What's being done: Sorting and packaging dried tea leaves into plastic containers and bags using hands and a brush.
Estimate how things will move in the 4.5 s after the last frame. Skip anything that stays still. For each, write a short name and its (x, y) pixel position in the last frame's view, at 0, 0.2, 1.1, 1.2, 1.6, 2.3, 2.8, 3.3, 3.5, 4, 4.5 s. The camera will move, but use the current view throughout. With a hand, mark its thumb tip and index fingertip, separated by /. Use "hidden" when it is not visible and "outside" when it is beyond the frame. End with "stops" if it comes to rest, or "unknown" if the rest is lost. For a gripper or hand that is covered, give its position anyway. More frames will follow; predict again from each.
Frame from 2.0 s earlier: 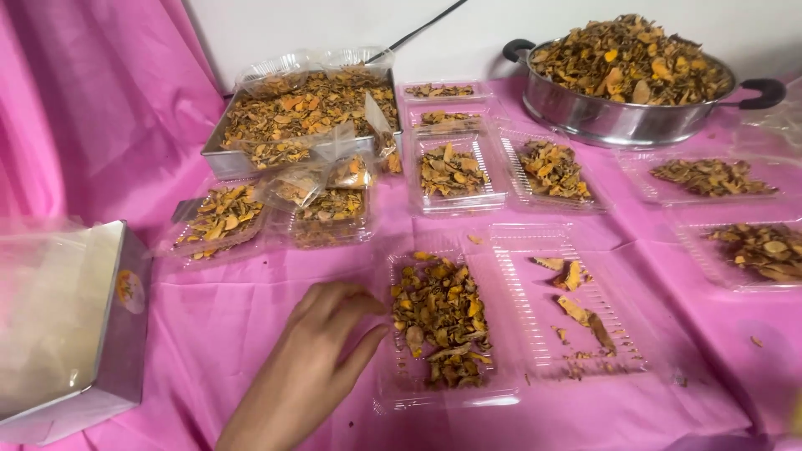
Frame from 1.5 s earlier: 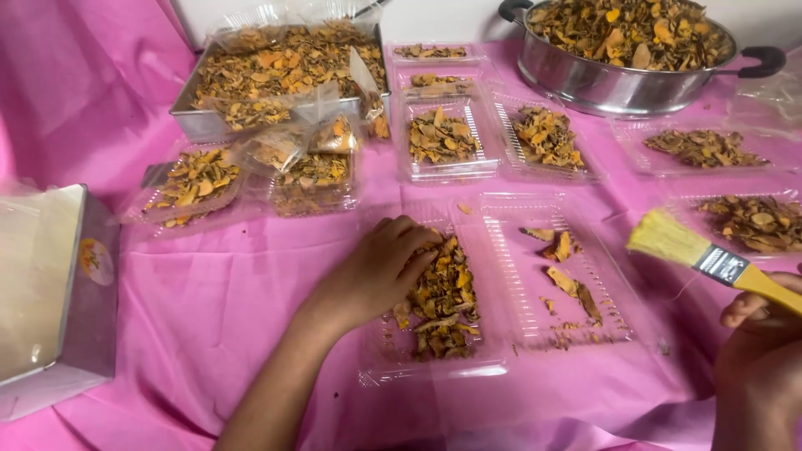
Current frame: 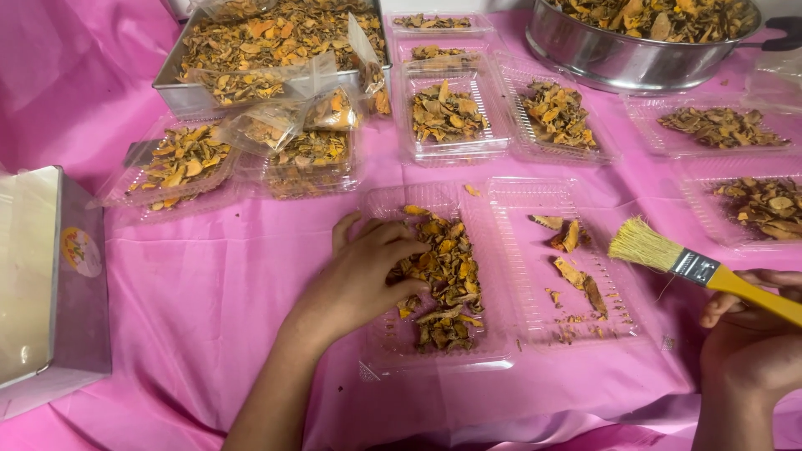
yellow-handled brush: (714, 274) (710, 276) (546, 271) (550, 266) (544, 283) (556, 276) (681, 232) (724, 241) (714, 246) (711, 255) (584, 257)
thin brown dried slice: hidden hidden (427, 218) (427, 216) (428, 220) (432, 229) (452, 217) hidden hidden hidden hidden
left hand: (427, 289)/(429, 259) (428, 265)/(428, 260) (414, 241)/(422, 226) (416, 242)/(423, 226) (420, 244)/(423, 231) (426, 247)/(427, 231) (446, 236)/(448, 233) (427, 263)/(438, 254) (414, 286)/(415, 259) (426, 263)/(420, 275) (441, 235)/(443, 237)
right hand: outside/(766, 280) (801, 299)/(763, 278) (600, 274)/(550, 268) (608, 274)/(556, 264) (604, 281)/(551, 273) (621, 270)/(563, 266) (783, 259)/(709, 242) (799, 266)/(765, 244) (780, 273)/(753, 252) (789, 278)/(748, 254) (649, 264)/(596, 256)

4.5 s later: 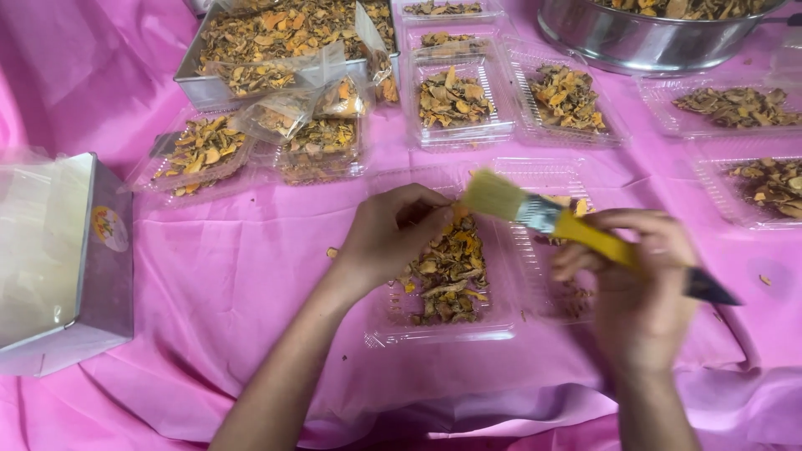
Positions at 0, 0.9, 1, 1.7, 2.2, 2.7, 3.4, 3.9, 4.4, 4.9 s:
yellow-handled brush: (586, 233) (690, 234) (732, 232) (726, 245) (718, 251) (716, 254) (708, 252) (626, 234) (584, 237) (728, 210)
small orange dried slice: (459, 210) (483, 203) (515, 202) hidden hidden hidden hidden hidden hidden hidden
curled tan dried slice: hidden hidden hidden hidden hidden hidden hidden (458, 213) (445, 195) (508, 185)
left hand: (447, 214)/(450, 216) (482, 207)/(477, 214) (514, 204)/(504, 215) (454, 303)/(466, 216) (444, 251)/(459, 246) (470, 265)/(477, 235) (457, 253)/(465, 251) (463, 220)/(465, 215) (450, 202)/(448, 191) (516, 186)/(512, 184)
right hand: (650, 238)/(598, 232) (779, 237)/(718, 239) outside/(773, 244) outside/(769, 252) outside/(753, 254) outside/(747, 258) outside/(744, 255) (690, 218)/(635, 224) (654, 224)/(589, 225) outside/(758, 215)

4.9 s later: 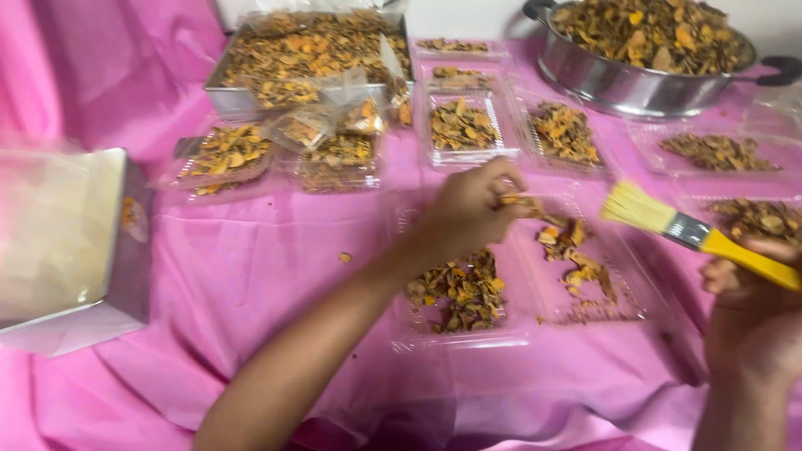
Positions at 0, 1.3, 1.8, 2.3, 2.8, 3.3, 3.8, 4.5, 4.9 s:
yellow-handled brush: (714, 241) (678, 272) (671, 280) (671, 262) (574, 185) (567, 206) (562, 214) (573, 200) (574, 196)
left hand: (529, 205)/(526, 203) (431, 290)/(453, 267) (463, 267)/(459, 244) (459, 238)/(458, 220) (447, 230)/(454, 223) (449, 226)/(454, 223) (452, 236)/(452, 214) (450, 218)/(451, 216) (452, 220)/(456, 220)
right hand: (797, 258)/(741, 247) (763, 288)/(703, 271) (722, 295)/(701, 276) (689, 289)/(698, 259) (603, 176)/(585, 182) (601, 192)/(575, 197) (596, 201)/(571, 205) (608, 189)/(582, 191) (613, 195)/(580, 203)

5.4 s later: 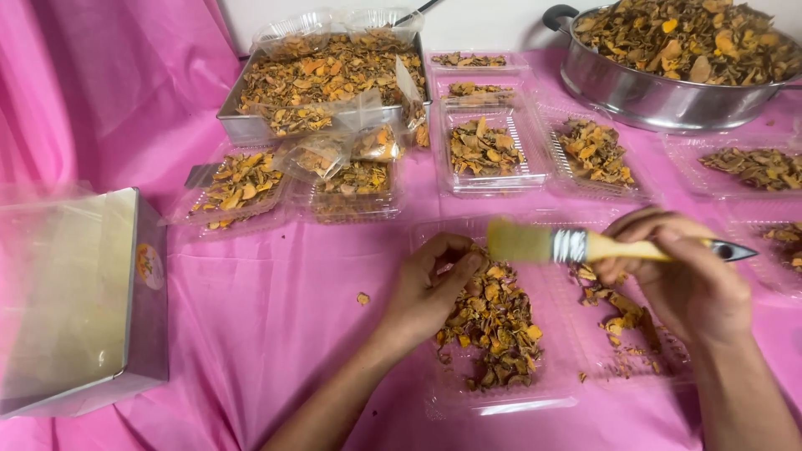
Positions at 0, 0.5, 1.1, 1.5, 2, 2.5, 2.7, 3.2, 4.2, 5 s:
yellow-handled brush: (614, 247) (617, 252) (695, 201) (657, 232) (625, 261) (605, 262) (604, 257) (628, 257) (695, 208) (632, 269)
left hand: (475, 262)/(480, 261) (479, 265)/(481, 265) (538, 266)/(543, 254) (484, 323)/(487, 277) (496, 272)/(500, 263) (481, 256)/(485, 247) (479, 260)/(484, 248) (490, 263)/(497, 253) (524, 269)/(531, 248) (489, 269)/(489, 278)
right hand: (661, 245)/(623, 248) (657, 239)/(625, 240) (741, 202)/(715, 200) (700, 222)/(666, 222) (659, 247)/(627, 252) (638, 256)/(605, 261) (639, 253)/(608, 252) (675, 251)/(631, 252) (751, 213)/(715, 208) (673, 253)/(635, 259)

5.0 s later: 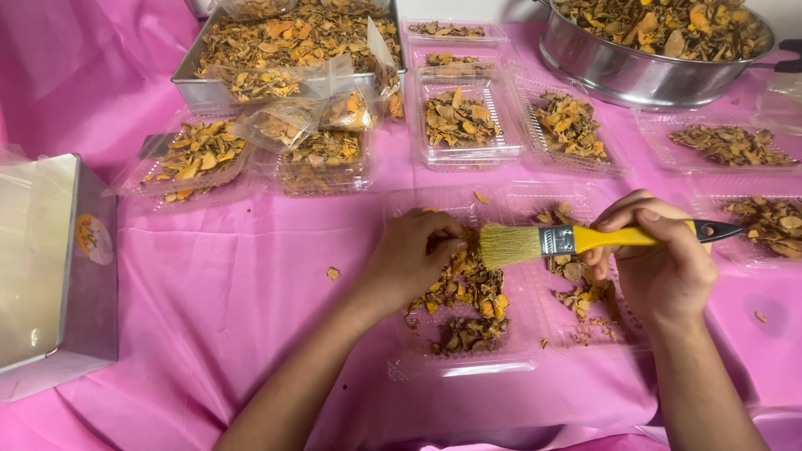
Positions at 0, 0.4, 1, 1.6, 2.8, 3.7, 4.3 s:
yellow-handled brush: (601, 238) (591, 252) (636, 184) (639, 197) (592, 244) (576, 248) (669, 187)
tan dried slice: (465, 238) (458, 219) (528, 234) hidden hidden hidden hidden
dark brown dried slice: hidden hidden hidden hidden (456, 245) (450, 251) (484, 225)
left hand: (460, 241)/(461, 250) (454, 225)/(455, 224) (528, 236)/(529, 246) (487, 320)/(493, 253) (465, 255)/(475, 239) (458, 255)/(483, 237) (497, 230)/(499, 227)
right hand: (642, 221)/(605, 227) (626, 234)/(591, 247) (684, 187)/(653, 185) (688, 196)/(654, 195) (632, 228)/(590, 240) (614, 225)/(584, 241) (720, 196)/(681, 188)

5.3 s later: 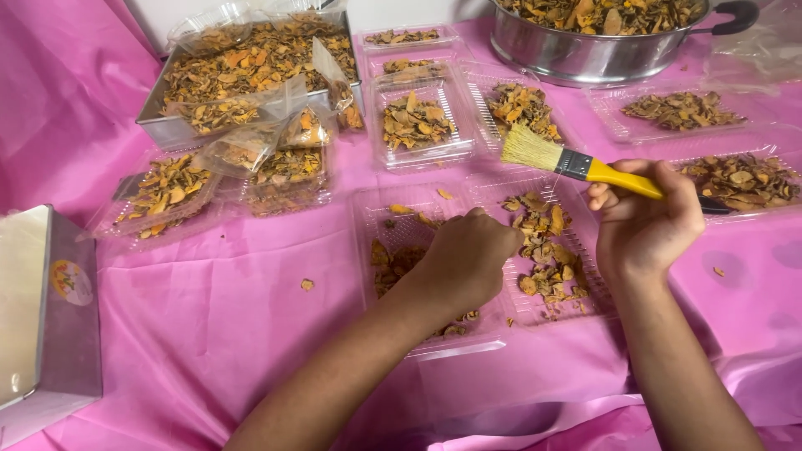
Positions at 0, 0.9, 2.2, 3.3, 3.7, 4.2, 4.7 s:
yellow-handled brush: (609, 174) (597, 198) (545, 207) (566, 173) (610, 164) (599, 170) (564, 220)
yellow-brown dried slice: hidden hidden (427, 229) (444, 226) hidden hidden hidden
left hand: (459, 260)/(481, 265) (473, 309)/(470, 265) (431, 239)/(436, 220) (444, 237)/(448, 224) (514, 206)/(516, 228) (438, 247)/(444, 246) (429, 261)/(436, 270)
right hand: (661, 169)/(620, 168) (645, 181)/(605, 189) (587, 200)/(551, 211) (612, 166)/(576, 167) (660, 164)/(625, 160) (648, 165)/(610, 166) (601, 195)/(564, 210)

